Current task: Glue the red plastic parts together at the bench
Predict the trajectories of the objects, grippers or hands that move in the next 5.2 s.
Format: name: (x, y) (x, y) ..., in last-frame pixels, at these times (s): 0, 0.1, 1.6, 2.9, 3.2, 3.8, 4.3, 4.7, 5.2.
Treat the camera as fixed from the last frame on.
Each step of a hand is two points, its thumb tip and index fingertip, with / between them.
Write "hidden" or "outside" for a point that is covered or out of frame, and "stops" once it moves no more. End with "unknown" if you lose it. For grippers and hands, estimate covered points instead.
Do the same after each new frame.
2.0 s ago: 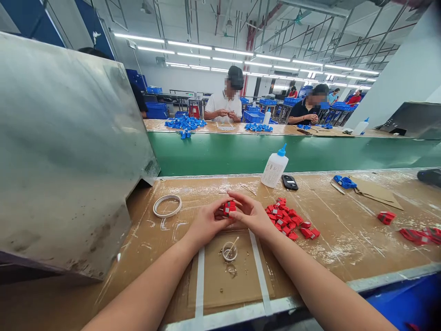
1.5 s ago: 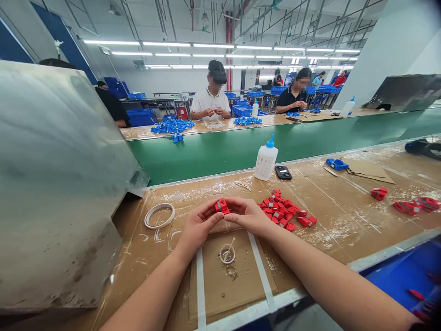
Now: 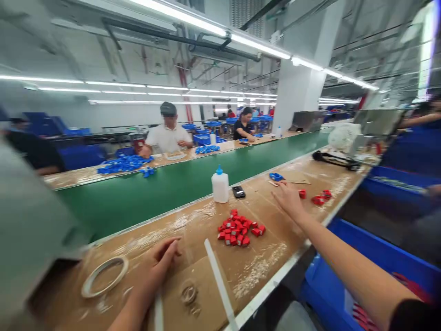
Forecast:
red plastic toy car body: hidden hidden hidden (177, 248) (180, 254) stops
thin wooden glue stick: (194, 281) (194, 281) (194, 281) (189, 282) (190, 266) (188, 245) stops
right hand: (273, 193)/(274, 186) (258, 192)/(258, 186) (191, 279)/(204, 271) (189, 277)/(203, 269) (189, 253)/(207, 250) (185, 240)/(201, 243) (187, 241)/(202, 243) (189, 239)/(203, 241) (187, 243)/(203, 244)

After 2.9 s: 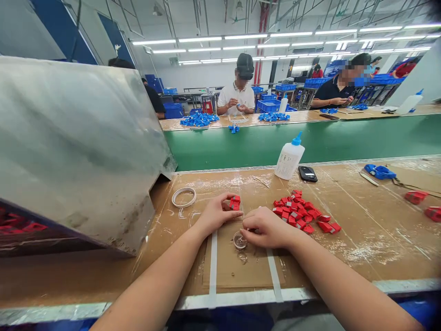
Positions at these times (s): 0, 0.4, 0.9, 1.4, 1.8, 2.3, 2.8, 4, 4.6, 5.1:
small red plastic part: hidden hidden hidden hidden hidden hidden hidden hidden (245, 183) (243, 192)
thin wooden glue stick: (241, 236) (245, 224) (244, 205) (243, 206) (244, 206) (242, 207) (244, 207) (245, 238) stops
left hand: (243, 213)/(239, 199) (244, 219)/(239, 208) (246, 222)/(241, 210) (248, 221)/(241, 211) (247, 220)/(240, 209) (244, 220)/(241, 207) (244, 219)/(240, 206) (242, 208)/(236, 199) stops
right hand: (242, 233)/(257, 233) (247, 213)/(265, 220) (244, 199)/(257, 209) (245, 201)/(258, 210) (246, 200)/(260, 208) (245, 203)/(259, 211) (244, 203)/(259, 212) (276, 203)/(276, 203) (248, 181)/(245, 180) (244, 194)/(244, 187)

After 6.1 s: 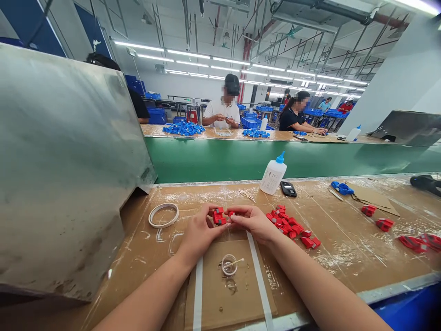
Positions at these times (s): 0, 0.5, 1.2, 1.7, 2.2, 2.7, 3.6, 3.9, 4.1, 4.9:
red plastic toy car body: (218, 217) (222, 219) (221, 220) (221, 220) (222, 221) (221, 221) (227, 216) (228, 218) (228, 219) (224, 216)
left hand: (230, 224)/(221, 212) (228, 227)/(225, 216) (226, 224)/(220, 218) (222, 224)/(219, 222) (223, 225)/(224, 220) (226, 226)/(225, 218) (230, 225)/(227, 211) (230, 226)/(228, 213) (229, 229)/(228, 215) (222, 218)/(225, 206)
right hand: (231, 219)/(227, 210) (231, 211)/(230, 211) (227, 214)/(225, 212) (224, 220)/(219, 215) (225, 222)/(221, 215) (225, 221)/(221, 214) (230, 226)/(221, 216) (232, 227)/(221, 216) (230, 228)/(221, 217) (229, 230)/(227, 212)

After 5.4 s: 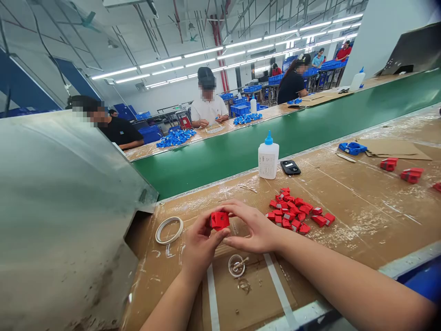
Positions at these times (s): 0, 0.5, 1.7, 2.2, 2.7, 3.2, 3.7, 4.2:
red plastic toy car body: (219, 221) (225, 223) (386, 182) stops
red plastic toy car body: (438, 187) (438, 187) (438, 187) outside (271, 199) (228, 214) (229, 218) (230, 219)
left hand: (228, 229)/(221, 211) (232, 230)/(232, 225) unknown
right hand: (226, 243)/(216, 211) (225, 246)/(215, 211) (404, 189)/(413, 182) outside (289, 196)/(282, 198) (224, 212)/(224, 219) (223, 221)/(227, 232) (224, 224)/(226, 232)

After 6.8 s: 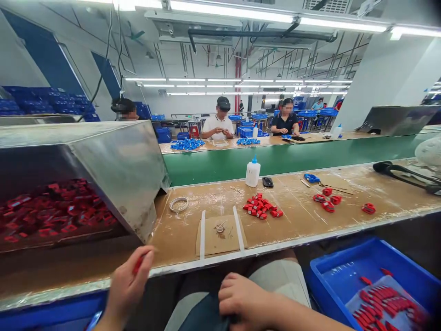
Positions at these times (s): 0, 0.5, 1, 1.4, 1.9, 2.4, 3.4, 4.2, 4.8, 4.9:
red plastic toy car body: hidden (209, 196) (217, 202) stops
thin wooden glue stick: (223, 229) (223, 229) (222, 225) (224, 219) (222, 200) (222, 200) (223, 199) (222, 198) (219, 214) (218, 218)
right hand: outside/(228, 320) (223, 220)/(231, 223) (221, 219)/(227, 218) (222, 210)/(231, 211) (224, 193)/(231, 200) (224, 194)/(232, 200) (226, 193)/(232, 201) (224, 195)/(232, 201) (220, 208)/(229, 210) (218, 218)/(228, 217)

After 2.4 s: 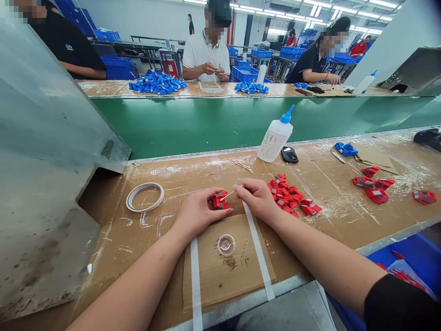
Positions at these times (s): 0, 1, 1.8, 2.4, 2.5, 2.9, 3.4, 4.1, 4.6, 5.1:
red plastic toy car body: (220, 200) (219, 200) (220, 201) (218, 198) (219, 197) (218, 196) (217, 195) (216, 192) (213, 194) (210, 197)
small red plastic part: hidden hidden hidden hidden hidden hidden (269, 195) (229, 193) (216, 193) hidden
thin wooden glue stick: (227, 195) (230, 194) (229, 193) (227, 236) (226, 243) stops
left hand: (231, 210)/(226, 195) (232, 211)/(226, 195) (233, 210)/(226, 197) (227, 208)/(226, 190) (228, 207)/(226, 189) (230, 204)/(225, 188) (229, 203)/(224, 188) (227, 201)/(223, 185) (228, 203)/(225, 190) (225, 203)/(223, 194)
right hand: (235, 188)/(249, 199) (237, 185)/(248, 199) (233, 188)/(248, 199) (229, 224)/(248, 225) (226, 244)/(246, 238) (258, 200)/(264, 196) (266, 204)/(266, 199) (229, 189)/(227, 185) (222, 194)/(210, 189) (216, 195)/(207, 192)

